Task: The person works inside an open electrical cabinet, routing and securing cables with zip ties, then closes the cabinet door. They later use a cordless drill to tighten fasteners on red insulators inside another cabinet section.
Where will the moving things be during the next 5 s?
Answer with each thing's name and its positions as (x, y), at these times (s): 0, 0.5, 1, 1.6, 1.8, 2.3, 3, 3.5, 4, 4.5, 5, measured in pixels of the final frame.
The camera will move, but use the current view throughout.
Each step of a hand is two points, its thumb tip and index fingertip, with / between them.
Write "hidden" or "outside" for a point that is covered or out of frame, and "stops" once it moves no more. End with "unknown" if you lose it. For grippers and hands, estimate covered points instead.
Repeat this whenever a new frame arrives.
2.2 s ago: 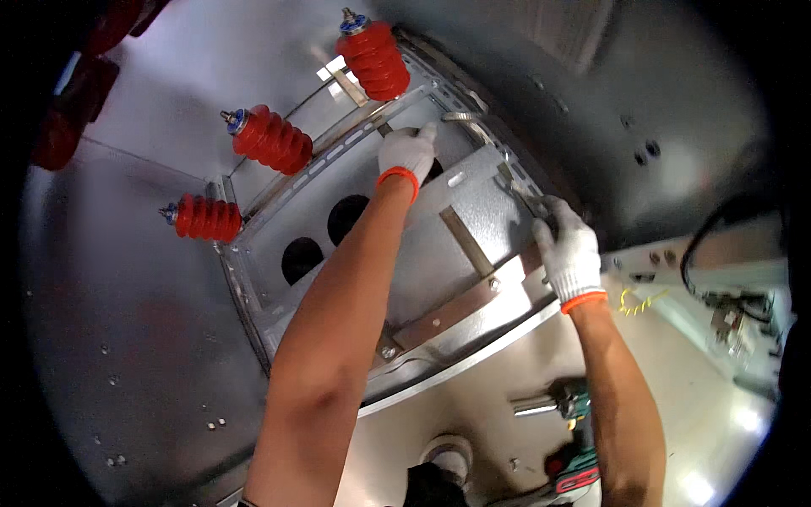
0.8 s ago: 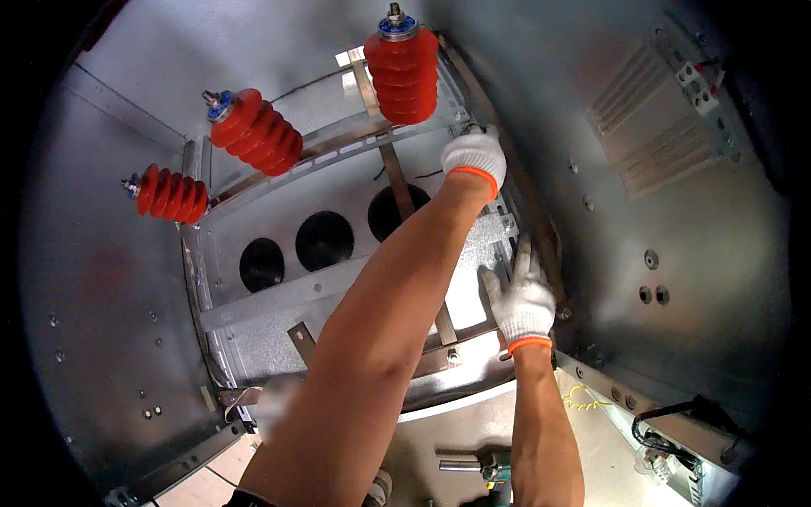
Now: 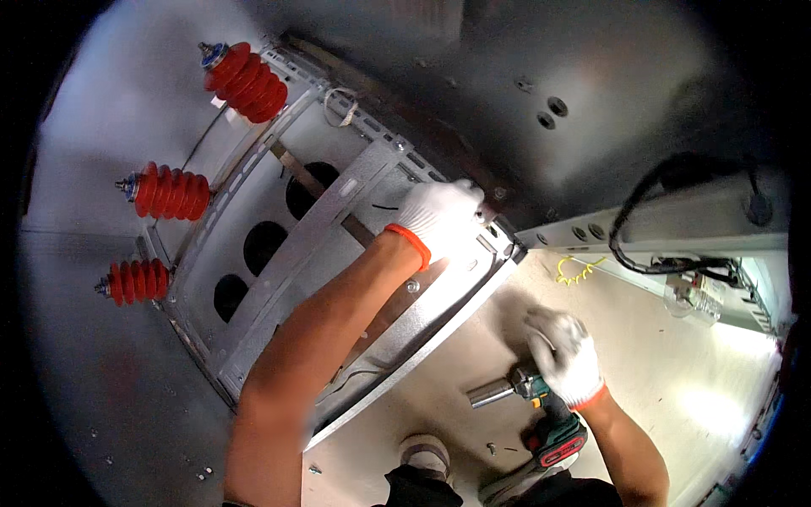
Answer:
thin grey cable: (476, 218) (447, 281) (421, 333) (470, 287) (487, 246) (485, 242) (486, 245) (486, 245) (485, 244) hidden hidden
left hand: (473, 208)/(464, 201) (403, 337)/(401, 329) (366, 379)/(358, 381) (429, 306)/(424, 310) (463, 282)/(454, 288) (448, 123)/(442, 123) (473, 155)/(468, 161) (395, 109)/(383, 114) (336, 100)/(341, 111) (357, 116)/(350, 120) (335, 215)/(321, 213)
right hand: (540, 338)/(535, 325) (527, 338)/(527, 310) (492, 268)/(498, 262) (512, 305)/(512, 284) (486, 299)/(490, 282) (475, 280)/(487, 266) (481, 281)/(491, 261) (482, 283)/(493, 254) (479, 283)/(488, 252) (495, 318)/(508, 276) (560, 423)/(565, 413)

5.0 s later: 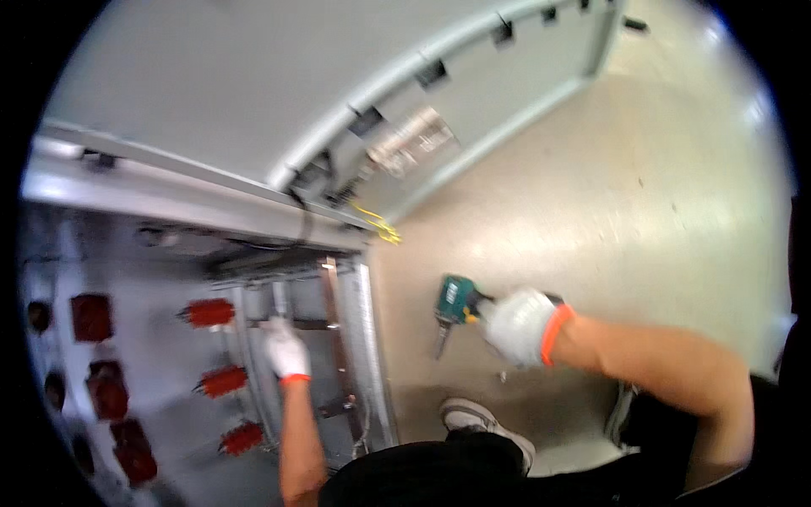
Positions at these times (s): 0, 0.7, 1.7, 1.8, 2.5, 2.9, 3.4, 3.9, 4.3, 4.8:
left hand: (282, 322)/(282, 326) (711, 276)/(660, 191) unknown
right hand: (504, 341)/(508, 330) (540, 459)/(528, 434) unknown

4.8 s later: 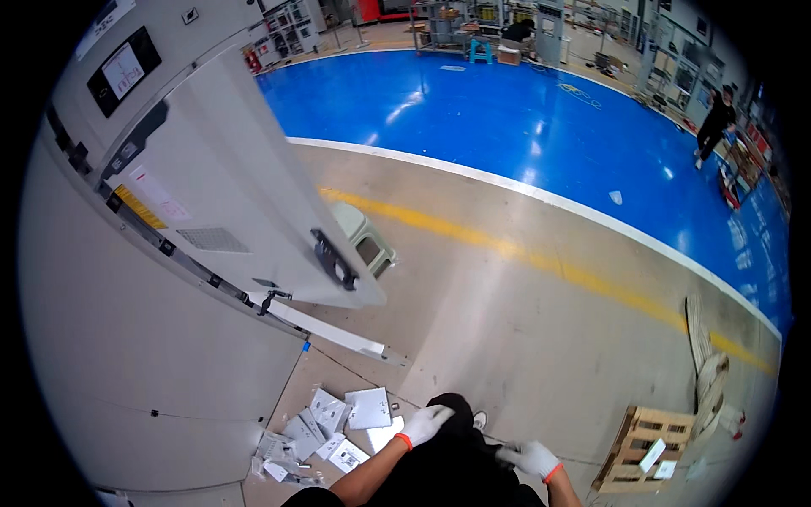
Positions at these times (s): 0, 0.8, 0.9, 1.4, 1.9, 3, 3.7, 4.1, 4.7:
black zip tie: hidden hidden hidden hidden (348, 105) (360, 163) (340, 165) (325, 168) hidden
left hand: (450, 411)/(449, 409) (467, 162)/(470, 171) (451, 153)/(453, 159) (396, 121)/(397, 126) (345, 105)/(346, 112) (362, 157)/(366, 158) (329, 158)/(335, 159) (324, 162)/(329, 164) (323, 172)/(325, 176)
right hand: (500, 455)/(502, 461) (473, 168)/(475, 173) (455, 155)/(458, 161) (398, 129)/(404, 131) (351, 101)/(357, 105) (280, 136)/(286, 136) (269, 158)/(274, 157) (271, 156)/(276, 157) (269, 147)/(274, 147)

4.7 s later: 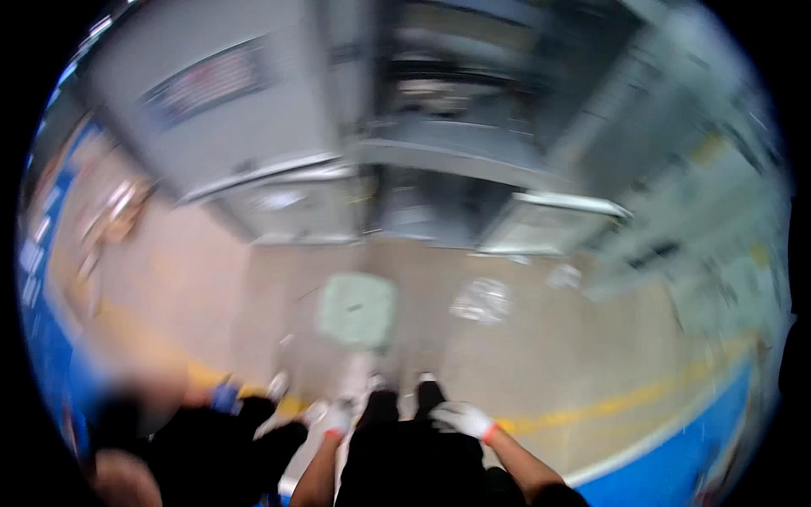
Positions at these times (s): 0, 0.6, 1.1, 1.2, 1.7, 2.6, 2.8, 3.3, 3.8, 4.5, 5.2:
black zip tie: hidden hidden (491, 407) (481, 405) (437, 371) (427, 325) (424, 328) hidden hidden outside hidden
left hand: (345, 412)/(344, 409) (346, 391)/(345, 396) (489, 411)/(483, 401) (484, 413)/(478, 404) (436, 375)/(433, 373) (419, 324)/(414, 334) (415, 327)/(411, 335) (461, 224)/(451, 229) outside outside outside
right hand: (435, 411)/(430, 417) (471, 423)/(468, 424) (500, 401)/(493, 395) (489, 406)/(483, 402) (442, 371)/(441, 371) (441, 321)/(440, 329) (436, 322)/(436, 331) (472, 243)/(463, 246) (580, 12)/(574, 7) outside outside

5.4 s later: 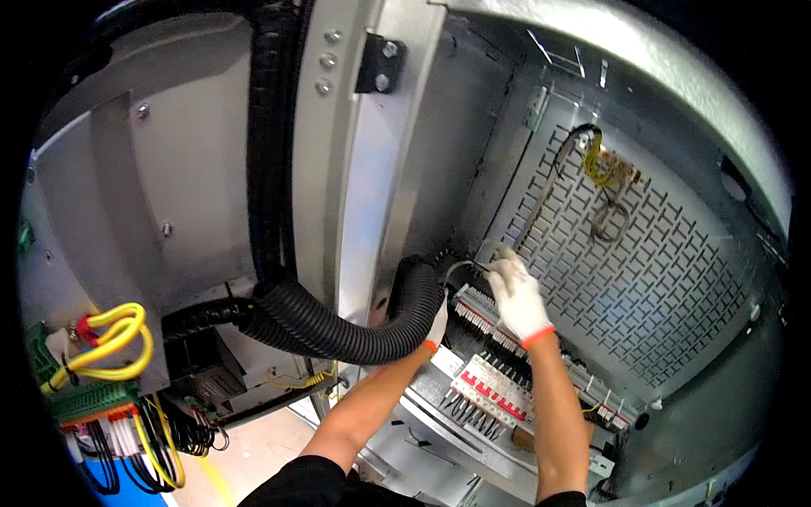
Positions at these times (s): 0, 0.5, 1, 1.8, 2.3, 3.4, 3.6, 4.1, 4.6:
flat grey cable bundle: (461, 264) (468, 258) (465, 264) (434, 266) (457, 256) stops
left hand: (450, 292)/(444, 292) (450, 254)/(446, 254) (447, 266)/(444, 260) (424, 281)/(417, 285) (439, 263)/(434, 265) unknown
right hand: (499, 277)/(498, 272) (480, 271)/(483, 270) (475, 277)/(481, 278) (468, 269)/(471, 273) (479, 278)/(483, 278) (468, 290)/(470, 288) (467, 281)/(470, 277) (454, 276)/(452, 271) (465, 268)/(457, 266)

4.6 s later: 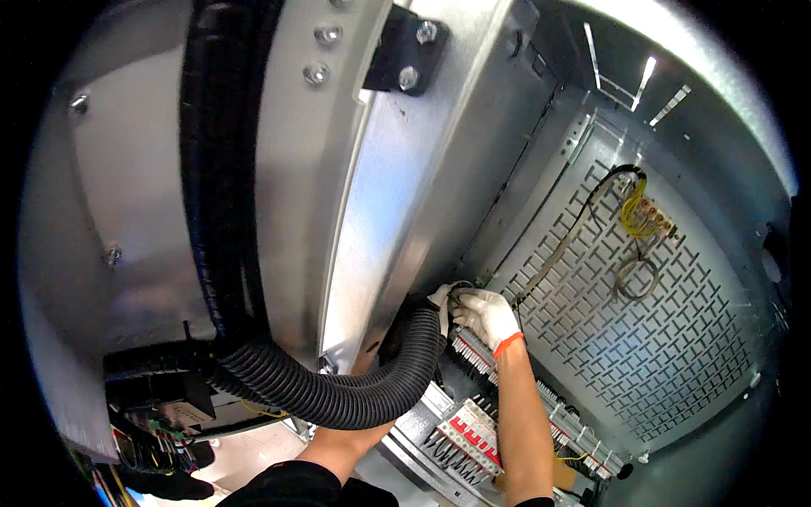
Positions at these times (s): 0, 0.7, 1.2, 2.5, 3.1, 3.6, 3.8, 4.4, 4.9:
flat grey cable bundle: (461, 284) (460, 293) (461, 293) (470, 301) (469, 302) (470, 298) (472, 294) (470, 299) (473, 306)
left hand: (440, 301)/(440, 294) (438, 302)/(438, 294) (439, 303)/(442, 290) (444, 307)/(442, 322) (434, 307)/(429, 322) (439, 311)/(436, 327) (438, 304)/(439, 323) (444, 306)/(441, 306) (439, 306)/(433, 305)
right hand: (462, 296)/(454, 292) (469, 298)/(459, 302) (467, 300)/(457, 302) (457, 309)/(451, 310) (455, 310)/(445, 311) (448, 322)/(446, 308) (448, 320)/(452, 305) (455, 319)/(461, 310) (449, 327)/(451, 319)

